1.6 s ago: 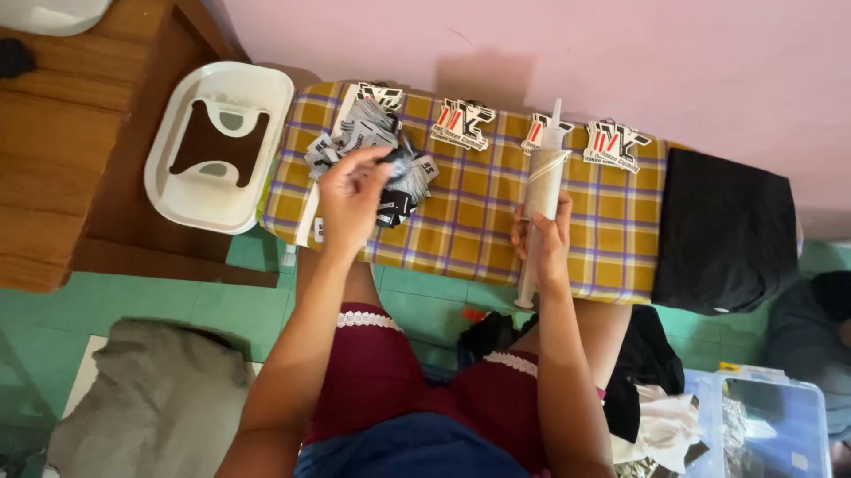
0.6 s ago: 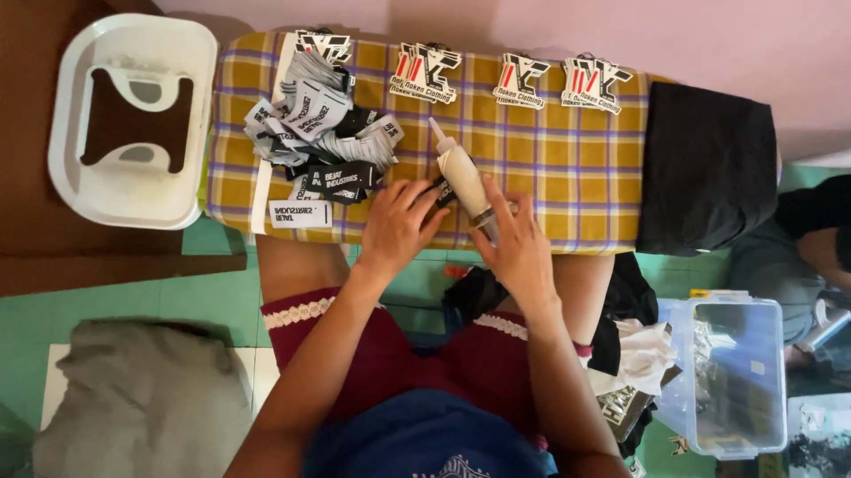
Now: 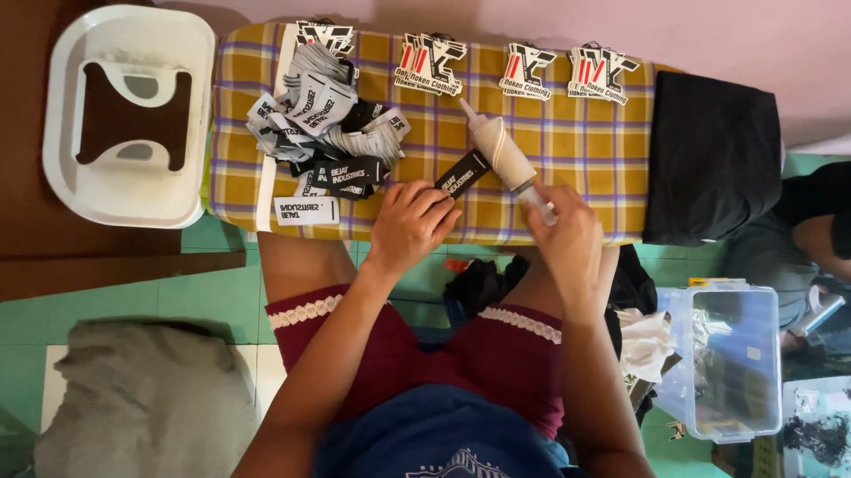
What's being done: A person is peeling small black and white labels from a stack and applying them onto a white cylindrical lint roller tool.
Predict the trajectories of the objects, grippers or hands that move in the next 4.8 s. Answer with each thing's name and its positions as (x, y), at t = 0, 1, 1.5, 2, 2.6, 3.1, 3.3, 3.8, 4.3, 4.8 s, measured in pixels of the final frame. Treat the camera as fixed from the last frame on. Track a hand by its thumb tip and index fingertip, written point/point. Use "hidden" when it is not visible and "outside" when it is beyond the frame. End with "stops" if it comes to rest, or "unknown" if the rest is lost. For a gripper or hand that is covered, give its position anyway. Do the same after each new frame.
white lint roller: (504, 154) (460, 205) (472, 266) (486, 182) (492, 85) (502, 91) (496, 102) (499, 111) (496, 129) (516, 131)
left hand: (461, 207)/(453, 202) (444, 177)/(473, 165) (457, 231)/(488, 249) (485, 179)/(482, 139) (494, 93)/(512, 56) (510, 113)/(510, 69) (496, 123)/(498, 86) (484, 109)/(477, 78) (511, 174)/(502, 78) (503, 185)/(493, 142)
right hand: (529, 208)/(533, 190) (476, 249)/(494, 234) (486, 237)/(495, 225) (511, 156)/(523, 137) (468, 141)/(525, 85) (459, 177)/(525, 100) (470, 180)/(516, 105) (538, 115)/(550, 71) (517, 139)/(527, 132) (555, 159)/(619, 104)

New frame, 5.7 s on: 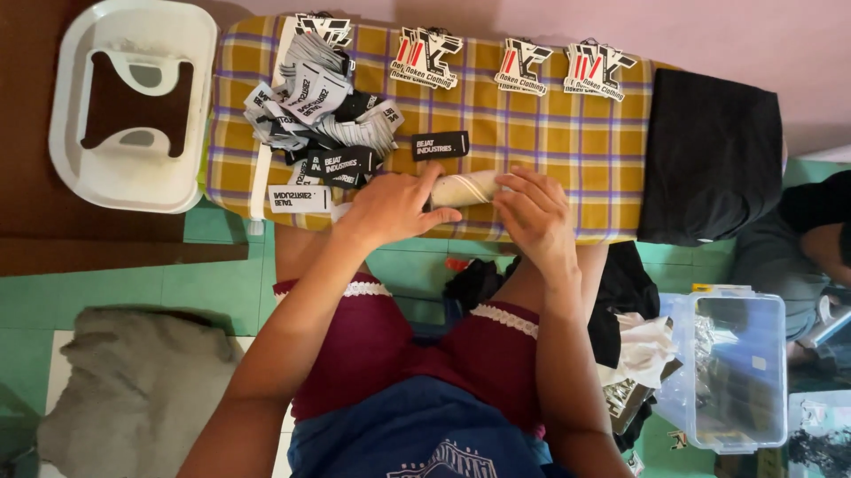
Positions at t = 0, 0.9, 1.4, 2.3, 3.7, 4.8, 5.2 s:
white lint roller: (463, 190) (463, 208) (463, 207) (465, 201) (464, 189) stops
used sticky lint roller sheet: hidden (486, 206) (486, 203) (483, 194) (484, 226) (477, 244) (475, 248)
left hand: (461, 218)/(441, 179) (460, 225)/(439, 177) (453, 232)/(441, 180) (447, 234)/(440, 164) (445, 224)/(432, 182) stops
right hand: (492, 197)/(494, 199) (497, 187)/(500, 189) (510, 182)/(511, 185) (507, 182)/(509, 187) (492, 273)/(493, 275) (492, 306)/(492, 310) (492, 316)/(493, 320)

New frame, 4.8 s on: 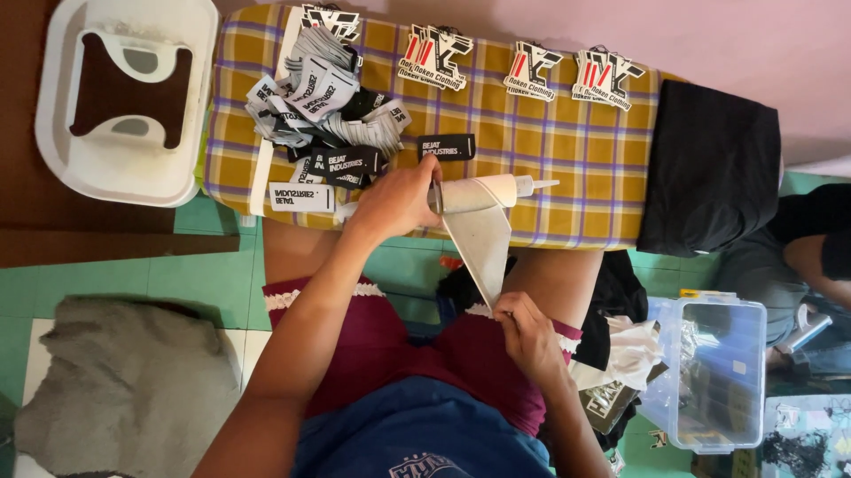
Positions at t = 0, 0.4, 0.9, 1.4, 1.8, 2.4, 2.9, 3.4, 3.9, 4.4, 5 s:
white lint roller: (473, 194) (475, 193) (476, 193) (478, 190) (480, 191) (479, 190) (480, 189) (481, 188) (482, 189) (482, 187) (477, 174)
used sticky lint roller sheet: (481, 248) (479, 253) (477, 257) (476, 265) (476, 268) (477, 278) (480, 286) (482, 292) (483, 296) (479, 350) (489, 304)
right hand: (494, 311)/(494, 316) (494, 321)/(494, 326) (499, 335)/(498, 337) (502, 344)/(500, 350) (503, 355)/(500, 360) (503, 369)/(502, 374) (507, 379)/(507, 381) (507, 382)/(508, 385) (510, 387)/(510, 389) (543, 375)/(536, 382) (527, 323)/(556, 299)

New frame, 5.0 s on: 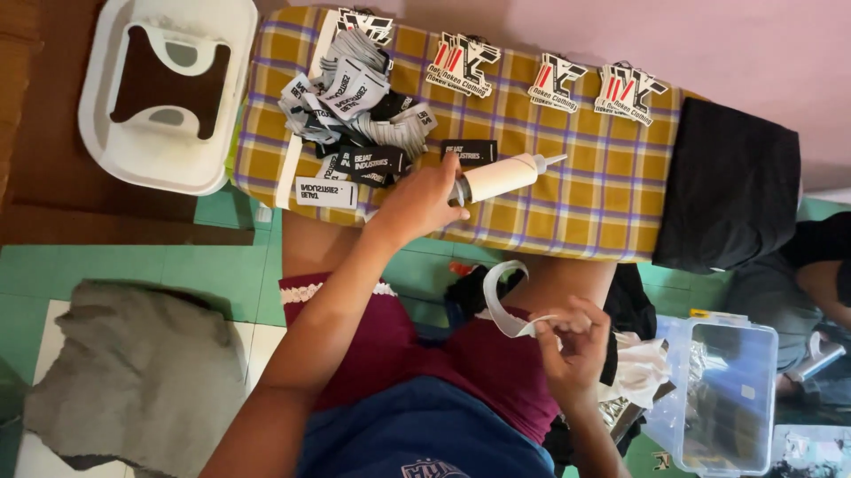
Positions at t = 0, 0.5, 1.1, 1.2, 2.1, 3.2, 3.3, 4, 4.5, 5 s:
white lint roller: (496, 178) (494, 172) (507, 163) stops
used sticky lint roller sheet: (503, 305) (501, 310) (497, 260) (496, 256) (497, 227) (500, 138) (501, 139) (535, 94) (526, 102) (545, 93)
left hand: (466, 219)/(458, 176) (456, 211)/(455, 167) (506, 243)/(504, 223) (494, 238)/(496, 222) (513, 184)/(508, 162) (514, 89)/(512, 80) (516, 92)/(517, 82) (535, 74)/(553, 42) (514, 72)/(525, 33) (535, 98)/(547, 75)
right hand: (540, 326)/(570, 304) (539, 287)/(551, 270) (510, 227)/(514, 220) (510, 228)/(510, 219) (508, 196)/(540, 151) (525, 99)/(545, 59) (519, 103)/(536, 69) (544, 95)/(543, 107) (513, 100)/(531, 80) (538, 89)/(547, 93)

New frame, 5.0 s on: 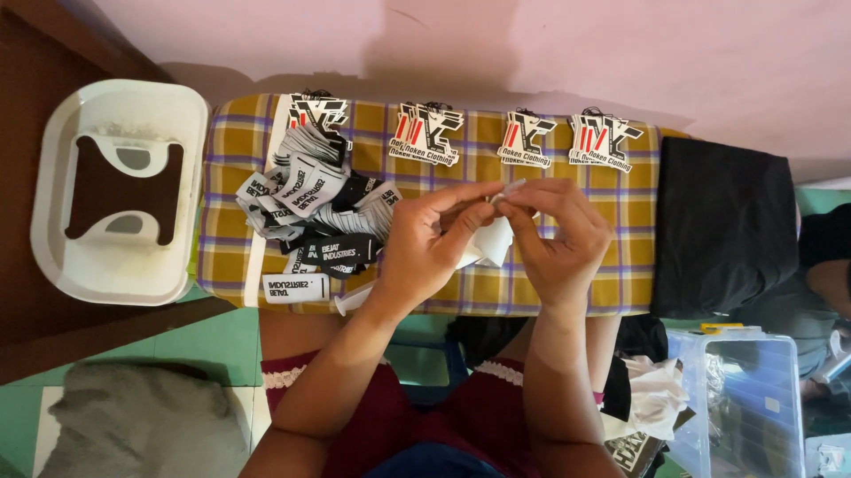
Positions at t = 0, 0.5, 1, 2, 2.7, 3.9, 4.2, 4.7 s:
used sticky lint roller sheet: (503, 199) (499, 218) (509, 180) (467, 194) (467, 187) (452, 197) (475, 199) (469, 193)
left hand: (492, 206)/(502, 179) (493, 225)/(496, 171) (470, 199)/(443, 119) (437, 158)/(478, 143) (434, 155)/(479, 155) (420, 153)/(459, 140) (429, 158)/(461, 146) (459, 188)/(469, 149)
right hand: (494, 194)/(505, 198) (506, 201)/(508, 201) (509, 242)/(514, 241) (453, 239)/(455, 230) (447, 242)/(459, 217) (446, 244)/(449, 246) (452, 229)/(454, 214) (455, 224)/(464, 214)

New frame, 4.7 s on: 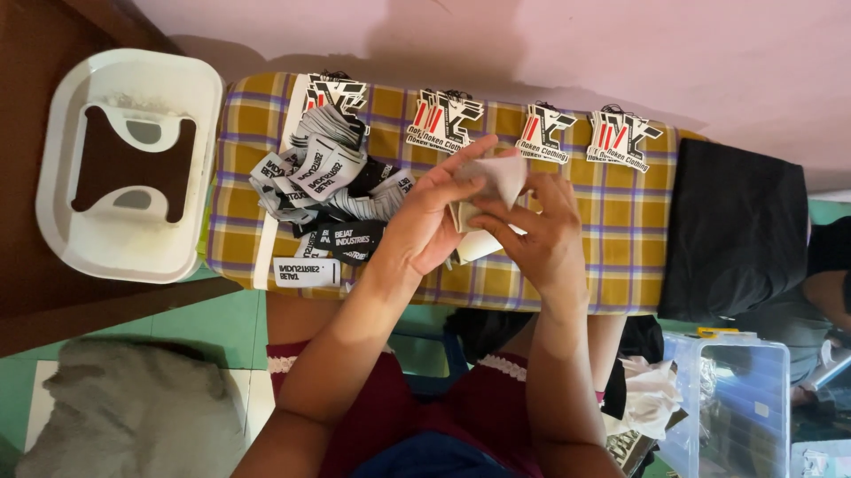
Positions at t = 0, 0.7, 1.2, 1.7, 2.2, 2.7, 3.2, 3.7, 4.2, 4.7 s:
used sticky lint roller sheet: (489, 183) (511, 173) (486, 188) (512, 187) (498, 202) (505, 199) (482, 190) (487, 187) (456, 186) (470, 209)
left hand: (480, 178)/(490, 139) (486, 169)/(521, 151) (482, 183)/(507, 143) (491, 201)/(508, 155) (506, 198)/(496, 179) (502, 191)/(488, 172) (480, 185)/(483, 165) (499, 194)/(484, 155) (479, 182)/(460, 176) (488, 229)/(465, 203)
right hand: (473, 214)/(483, 204) (487, 199)/(504, 188) (486, 208)/(501, 199) (496, 188)/(538, 173) (504, 187)/(507, 184) (503, 190)/(511, 186) (500, 185)/(495, 184) (490, 195)/(493, 182) (483, 229)/(478, 189) (466, 219)/(487, 190)

